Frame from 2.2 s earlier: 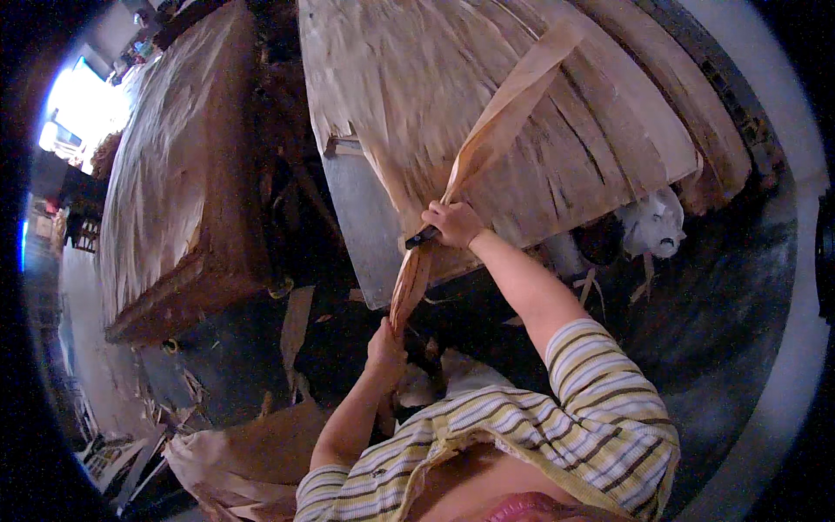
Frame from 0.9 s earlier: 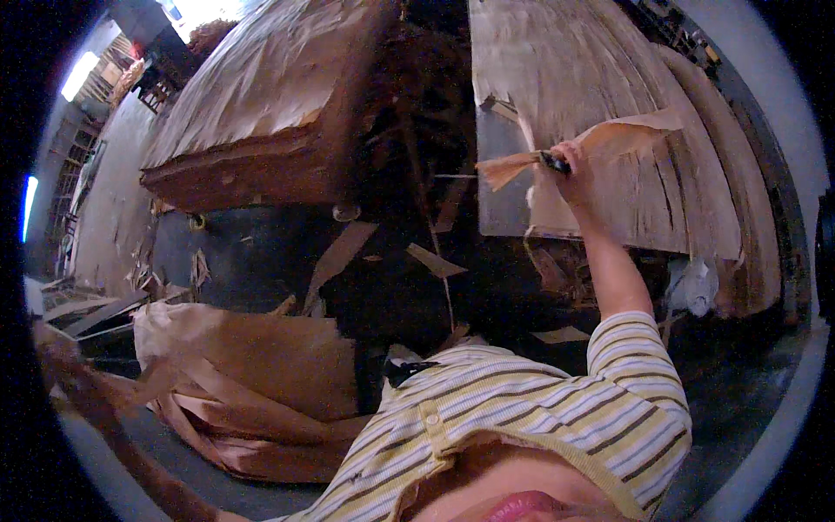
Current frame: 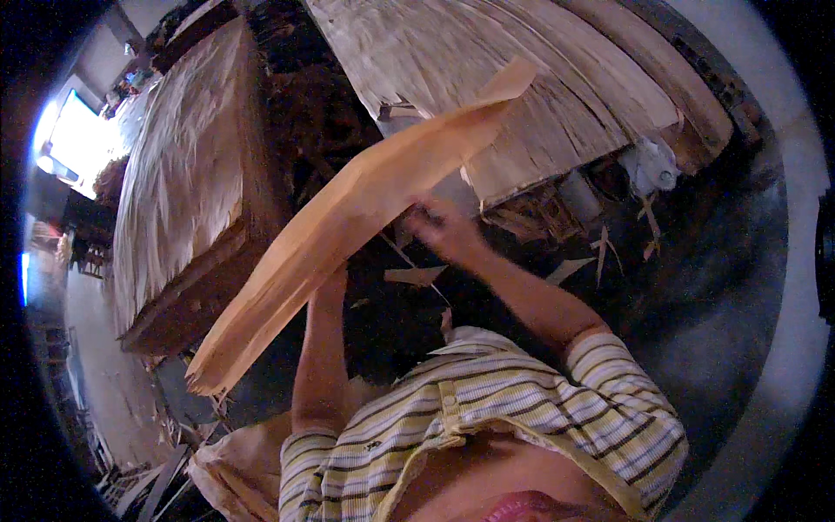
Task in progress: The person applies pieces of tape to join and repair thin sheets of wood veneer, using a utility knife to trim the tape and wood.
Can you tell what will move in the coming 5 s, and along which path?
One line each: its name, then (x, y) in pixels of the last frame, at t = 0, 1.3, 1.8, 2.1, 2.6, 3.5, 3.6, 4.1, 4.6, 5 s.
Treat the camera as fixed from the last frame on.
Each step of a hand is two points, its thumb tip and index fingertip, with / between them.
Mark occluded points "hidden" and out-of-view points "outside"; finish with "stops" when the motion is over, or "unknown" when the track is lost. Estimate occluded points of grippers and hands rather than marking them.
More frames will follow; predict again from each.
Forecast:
black utility knife: (417, 219) (505, 31) (593, 167) (469, 199) (483, 242) (548, 215) (521, 247) (475, 233) (481, 234) (486, 127)
wide veneer patch strip: (359, 209) (411, 84) (460, 72) (427, 124) (436, 138) (437, 119) (435, 119) (443, 121) (444, 121) (424, 120)
left hand: (344, 265)/(348, 248) (307, 83)/(308, 80) (383, 24)/(389, 21) (363, 62)/(366, 61) (370, 65)/(367, 66) (396, 29)/(397, 32) (379, 44)/(380, 51) (379, 64)/(380, 71) (375, 63)/(376, 67) (418, 63)/(424, 57)
right hand: (416, 223)/(413, 200) (496, 40)/(505, 38) (567, 162)/(581, 165) (453, 197)/(460, 197) (483, 226)/(490, 231) (542, 203)/(555, 220) (521, 225)/(528, 242) (484, 217)/(481, 222) (482, 223)/(482, 233) (482, 129)/(494, 131)

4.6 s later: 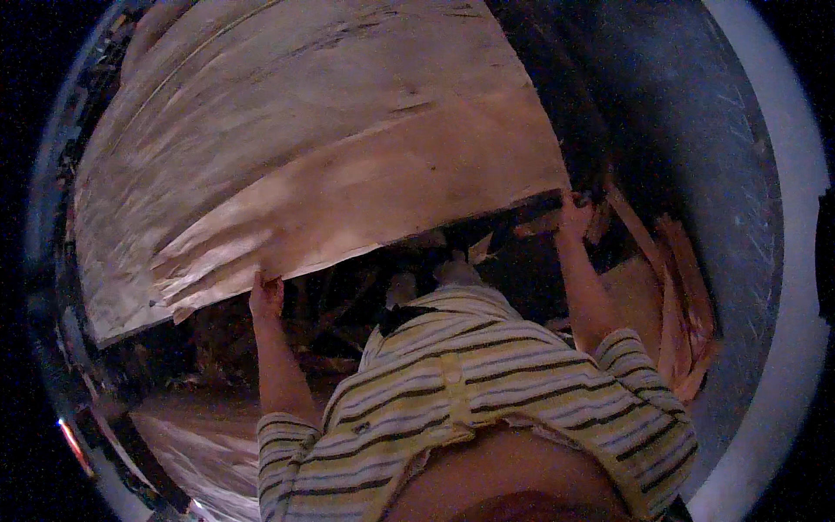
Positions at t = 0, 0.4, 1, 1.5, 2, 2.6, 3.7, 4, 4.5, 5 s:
black utility knife: (579, 200) (452, 145) (516, 112) (523, 200) (508, 204) (523, 149) (277, 212) (224, 240) (250, 243) (198, 222)
wide veneer patch strip: (378, 189) (353, 218) (317, 180) (317, 186) (320, 200) (340, 175) (335, 182) stops
left hand: (254, 274)/(261, 274) (273, 209)/(261, 197) (176, 194)/(177, 189) (198, 259)/(198, 257) (201, 270)/(206, 267) (219, 262)/(226, 266) (197, 225)/(179, 214) (195, 229)/(185, 216) (196, 228)/(188, 215) (201, 223)/(178, 216)
right hand: (568, 195)/(576, 198) (459, 149)/(462, 135) (517, 97)/(521, 81) (495, 200)/(505, 197) (491, 198)/(503, 197) (510, 159)/(516, 159) (280, 205)/(290, 217) (231, 240)/(240, 239) (261, 249)/(267, 234) (210, 228)/(214, 216)

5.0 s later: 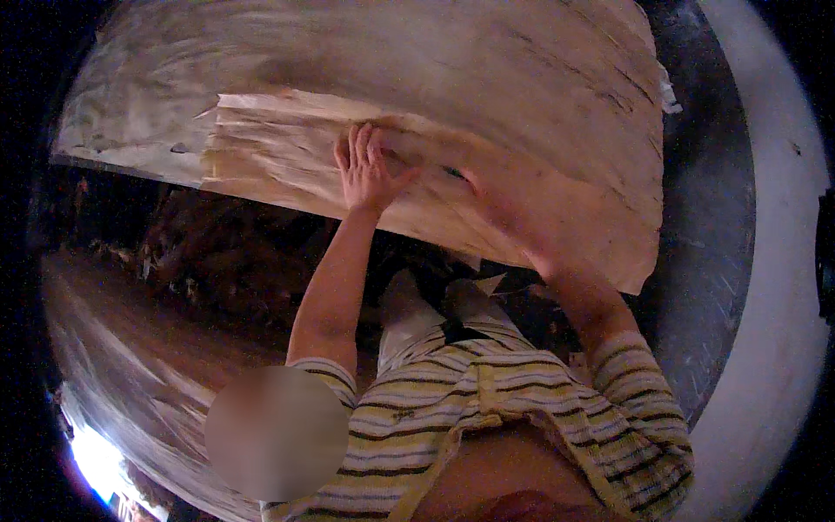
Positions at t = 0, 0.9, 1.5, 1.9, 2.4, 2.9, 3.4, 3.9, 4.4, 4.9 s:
black utility knife: (458, 175) (593, 180) (586, 201) (582, 213) (620, 224) (623, 220) (624, 206) (609, 207) stops
wrinkled veneer offcut: hidden (373, 152) (373, 152) (373, 152) (356, 148) (239, 364) hidden hidden hidden hidden
left hand: (409, 163)/(379, 130) (562, 188)/(561, 161) (546, 184)/(552, 157) (514, 185)/(514, 161) (413, 133)/(416, 125) (205, 305)/(202, 303) (420, 159)/(413, 135) (648, 192)/(650, 178) (649, 203)/(650, 188) (653, 190)/(657, 180)
right hand: (459, 190)/(460, 177) (587, 189)/(586, 183) (691, 244)/(688, 239) (574, 218)/(581, 204) (613, 230)/(621, 218) (610, 223)/(618, 210) (605, 208)/(617, 192) (655, 284)/(655, 280) (677, 213)/(674, 211) (676, 171)/(673, 171)

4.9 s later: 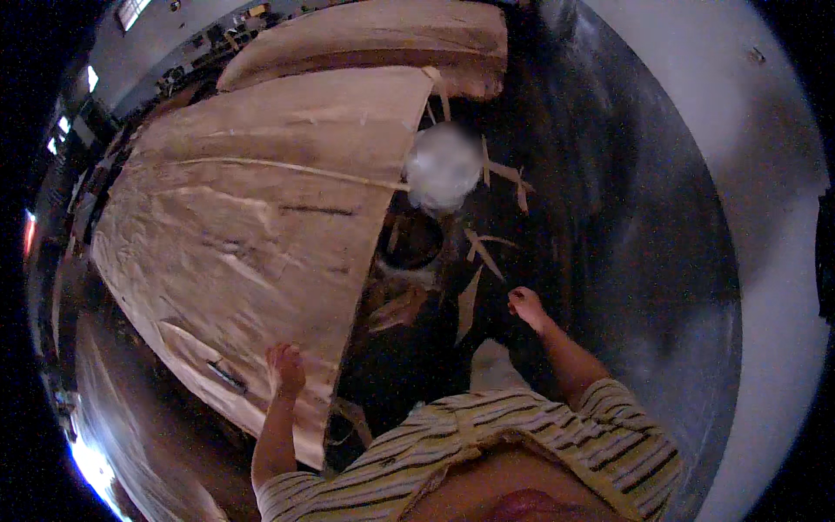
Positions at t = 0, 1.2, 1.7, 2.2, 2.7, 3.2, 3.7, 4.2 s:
small narrow veneer scrap: (440, 91) (430, 118) (480, 155) (480, 155) hidden hidden hidden hidden
white tape strip: hidden hidden hidden (422, 247) (414, 268) (414, 196) (372, 331) (392, 491)
left hand: (300, 362)/(300, 350) (430, 201)/(425, 183) (438, 191)/(433, 193) (391, 301)/(396, 305) (420, 292)/(410, 294) (434, 241)/(412, 246) (407, 365)/(403, 363) outside
right hand: (507, 295)/(507, 296) (441, 121)/(438, 121) (463, 150)/(458, 149) (437, 199)/(438, 200) (425, 241)/(424, 241) (417, 91)/(418, 97) (335, 285)/(332, 284) (308, 461)/(306, 457)

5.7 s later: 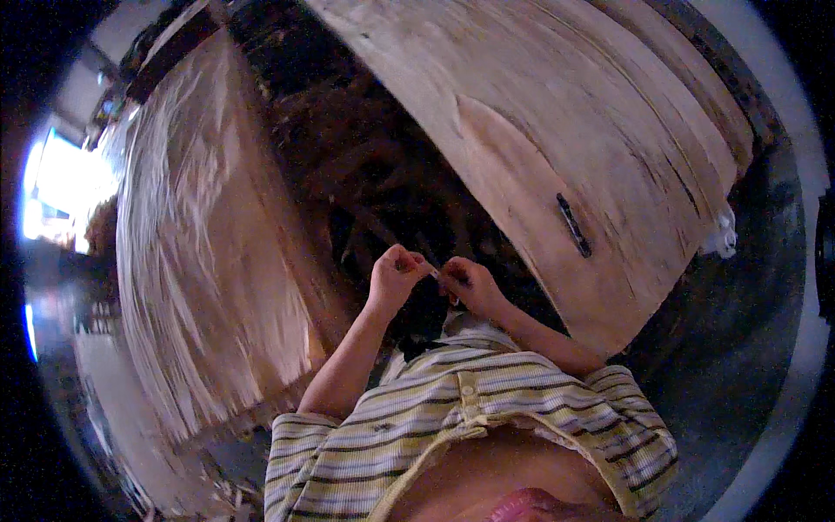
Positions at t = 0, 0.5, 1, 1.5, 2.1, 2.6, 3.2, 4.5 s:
white tape strip: (434, 273) (473, 190) (454, 138) (453, 139) (472, 164) (468, 194) (468, 205) (564, 304)
left hand: (427, 266)/(416, 266) (426, 134)/(425, 129) (445, 124)/(459, 115) (443, 121)/(460, 116) (472, 135)/(488, 128) (463, 172)/(484, 168) (457, 178)/(479, 182) (559, 196)/(575, 191)
right hand: (441, 281)/(443, 276) (484, 158)/(481, 163) (465, 114)/(462, 118) (458, 128)/(460, 133) (493, 141)/(493, 147) (466, 199)/(465, 200) (467, 207)/(469, 211) (608, 297)/(605, 298)

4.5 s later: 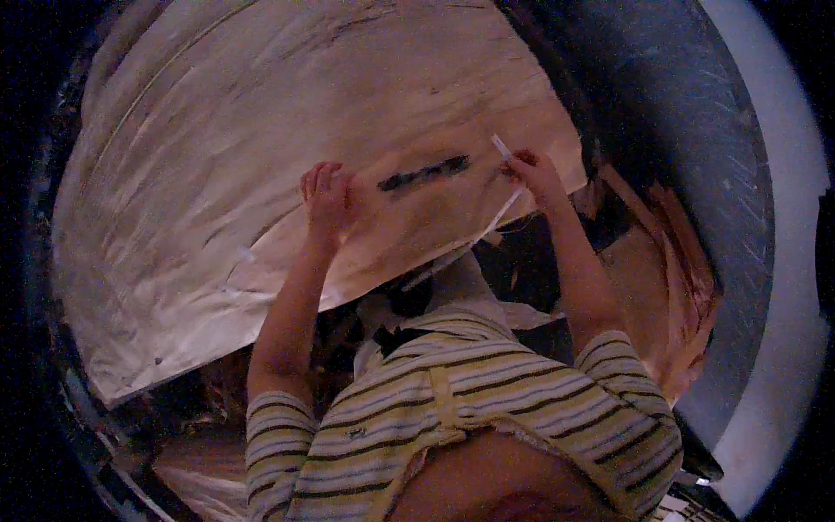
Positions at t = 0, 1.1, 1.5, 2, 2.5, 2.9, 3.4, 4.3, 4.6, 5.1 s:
black utility knife: (424, 172) (424, 172) (424, 172) (424, 172) (424, 163) (622, 211) (659, 244) (687, 285) (699, 278) (756, 224)
white tape strip: (498, 215) (549, 178) (566, 123) (406, 280) (373, 309) hidden hidden hidden (677, 243) (763, 185)
long pale veneer strip: hidden hidden hidden hidden hidden (659, 285) (659, 285) (678, 291) (679, 272) (741, 168)
left hand: (363, 187)/(361, 164) (545, 131)/(546, 110) (547, 127)/(545, 106) (305, 169)/(285, 156) (331, 184)/(309, 170) (515, 128)/(510, 97) (629, 95)/(620, 86) (650, 237)/(646, 232) (687, 236)/(679, 234) (764, 137)/(762, 120)
right hand: (509, 157)/(507, 155) (546, 117)/(540, 124) (581, 112)/(576, 113) (444, 191)/(430, 177) (436, 173)/(433, 160) (602, 209)/(607, 208) (646, 240)/(639, 244) (678, 275)/(674, 269) (687, 270)/(681, 262) (734, 220)/(745, 212)

